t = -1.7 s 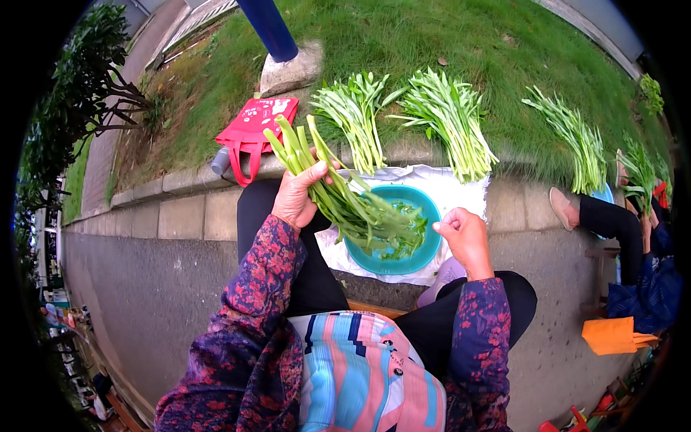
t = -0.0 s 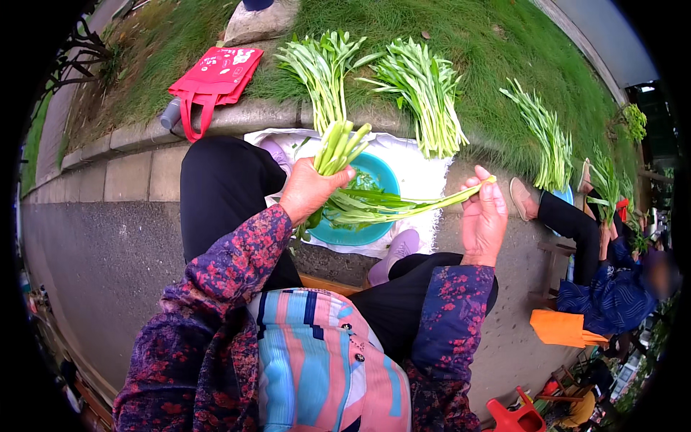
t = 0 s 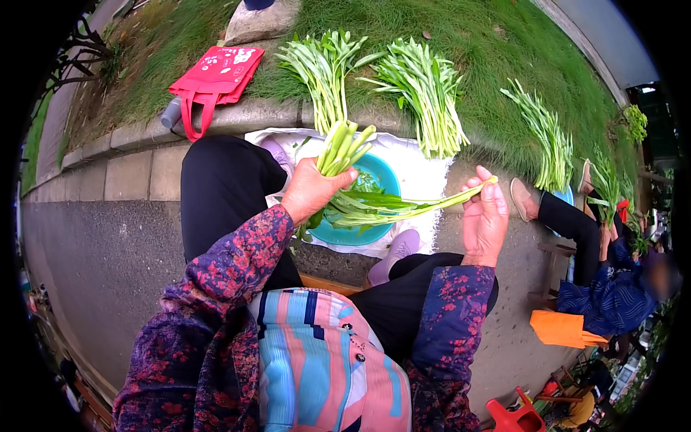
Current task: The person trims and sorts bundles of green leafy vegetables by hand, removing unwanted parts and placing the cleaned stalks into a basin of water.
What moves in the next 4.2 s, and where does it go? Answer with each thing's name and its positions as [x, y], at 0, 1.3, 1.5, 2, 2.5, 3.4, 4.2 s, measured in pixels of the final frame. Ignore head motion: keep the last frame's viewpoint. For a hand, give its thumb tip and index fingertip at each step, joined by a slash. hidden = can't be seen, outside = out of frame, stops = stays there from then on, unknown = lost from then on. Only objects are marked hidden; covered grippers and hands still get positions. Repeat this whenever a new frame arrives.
bunch of leafy green stalks: [329, 179] [343, 219] [344, 219] [336, 205] [315, 189] [349, 204] [357, 211]
bunch of leafy green stalks: [410, 208] [399, 234] [399, 234] [416, 205] [424, 206] [393, 225] [388, 225]
left hand: [354, 176]/[351, 173] [373, 218]/[375, 213] [370, 226]/[371, 219] [356, 182]/[358, 185] [331, 162]/[332, 153] [374, 200]/[373, 189] [385, 209]/[384, 199]
right hand: [490, 183]/[480, 169] [456, 172]/[446, 167] [461, 173]/[451, 167] [483, 175]/[470, 165] [506, 182]/[494, 170] [411, 172]/[406, 171] [387, 170]/[380, 174]

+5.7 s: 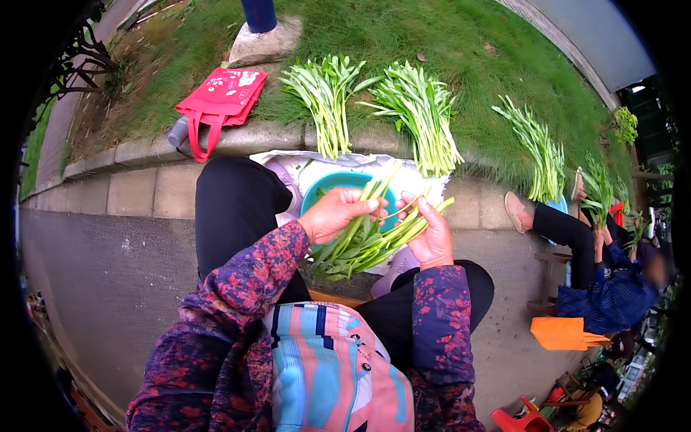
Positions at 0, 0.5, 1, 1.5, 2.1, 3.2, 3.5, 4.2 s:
bunch of leafy green stalks: [354, 219] [318, 200] [351, 213] [362, 207] [328, 181] [374, 223] [371, 225] [339, 189]
bunch of leafy green stalks: [383, 244] [378, 252] [383, 257] [378, 238] [390, 226] [411, 227] [406, 227] [405, 231]
left hand: [376, 202]/[385, 204] [336, 182]/[346, 184] [386, 218]/[382, 214] [388, 209]/[387, 213] [355, 185]/[354, 187] [396, 204]/[398, 208] [393, 204]/[392, 209] [365, 189]/[362, 189]
right hand: [423, 198]/[405, 196] [437, 211]/[420, 210] [418, 217]/[403, 207] [395, 211]/[396, 204] [442, 198]/[436, 196] [403, 211]/[411, 207] [398, 212]/[406, 208] [462, 200]/[457, 204]

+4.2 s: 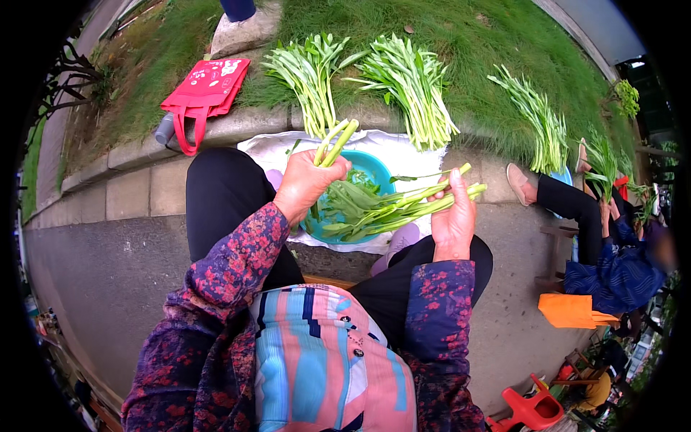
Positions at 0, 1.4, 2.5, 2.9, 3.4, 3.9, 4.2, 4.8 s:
bunch of leafy green stalks: [322, 168] [323, 171] [327, 188] [321, 184] [343, 183] [342, 192] [337, 183] [354, 197]
bunch of leafy green stalks: [397, 208] [400, 213] [407, 209] [409, 209] [412, 215] [399, 220] [392, 217] [388, 221]
left hand: [349, 167]/[346, 167] [346, 177]/[345, 170] [353, 184]/[353, 191] [345, 169]/[346, 172] [368, 181]/[366, 182] [370, 186]/[371, 188] [366, 180]/[367, 177] [373, 200]/[372, 198]
right hand: [457, 173]/[452, 177] [477, 185]/[467, 179] [477, 179]/[467, 169] [475, 180]/[466, 172] [454, 174]/[452, 178] [409, 181]/[405, 175] [398, 185]/[398, 184] [392, 186]/[394, 186]

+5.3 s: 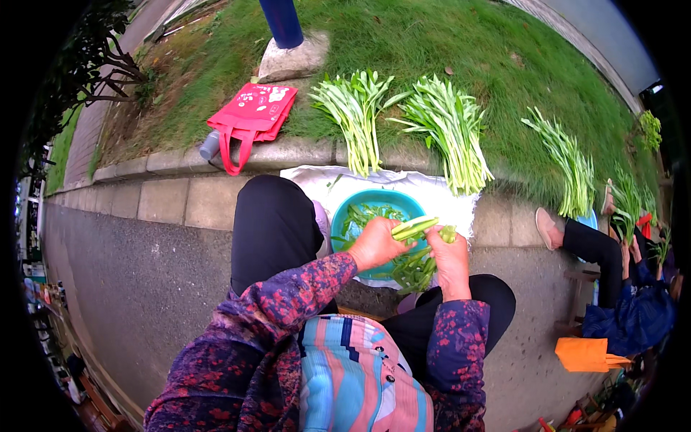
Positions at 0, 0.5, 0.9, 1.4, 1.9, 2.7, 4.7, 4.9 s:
bunch of leafy green stalks: [391, 235] [391, 233] [388, 220] [373, 213] [375, 216] [397, 238] [359, 222] [358, 221]
bunch of leafy green stalks: [421, 262] [421, 263] [416, 259] [405, 264] [419, 263] [418, 270] [421, 249] [423, 248]
left hand: [414, 245]/[409, 236] [413, 244]/[412, 227] [415, 225]/[411, 219] [398, 213]/[391, 210] [393, 220]/[387, 217] [417, 241]/[406, 239] [383, 215]/[385, 215] [383, 215]/[385, 216]
right hand: [427, 228]/[428, 229] [429, 226]/[428, 228] [423, 228]/[422, 228] [411, 235]/[411, 234] [445, 221]/[443, 226] [437, 220]/[431, 225] [488, 219]/[471, 216] [494, 221]/[476, 218]

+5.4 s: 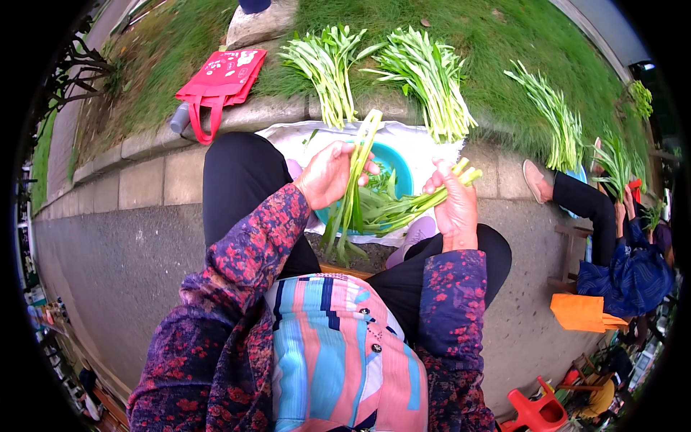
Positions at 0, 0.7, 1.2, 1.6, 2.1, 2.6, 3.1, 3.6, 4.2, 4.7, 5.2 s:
bunch of leafy green stalks: [352, 186] [363, 199] [331, 157] [345, 177] [374, 194] [377, 206] hidden hidden hidden hidden hidden
left hand: [353, 140]/[372, 153] [378, 158]/[388, 167] [335, 124]/[348, 127] [359, 142]/[369, 147] [387, 164]/[390, 168] [398, 177]/[402, 184] [400, 206]/[396, 203] [382, 200]/[379, 201] [370, 184]/[367, 187] [374, 169]/[372, 175] [369, 160]/[368, 162]
right hand: [444, 165]/[438, 164] [423, 165]/[417, 163] [449, 166]/[438, 165] [456, 167]/[445, 166] [437, 166]/[432, 164] [424, 167]/[421, 160] [429, 164]/[431, 159] [447, 162]/[446, 159] [447, 162]/[446, 161] [454, 161]/[453, 159] [468, 164]/[469, 162]

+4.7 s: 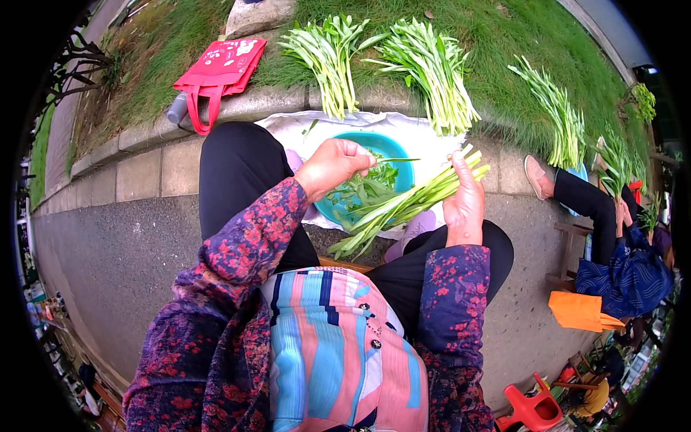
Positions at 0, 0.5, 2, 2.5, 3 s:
bunch of leafy green stalks: [408, 203] [423, 191] [404, 190] [416, 188] [401, 195]
left hand: [376, 161]/[374, 167] [370, 151]/[370, 154] [395, 190]/[387, 175] [368, 203]/[368, 175] [296, 157]/[290, 159]
right hand: [457, 155]/[456, 153] [472, 159]/[473, 156] [416, 161]/[410, 151] [478, 164]/[469, 163] [523, 182]/[511, 180]

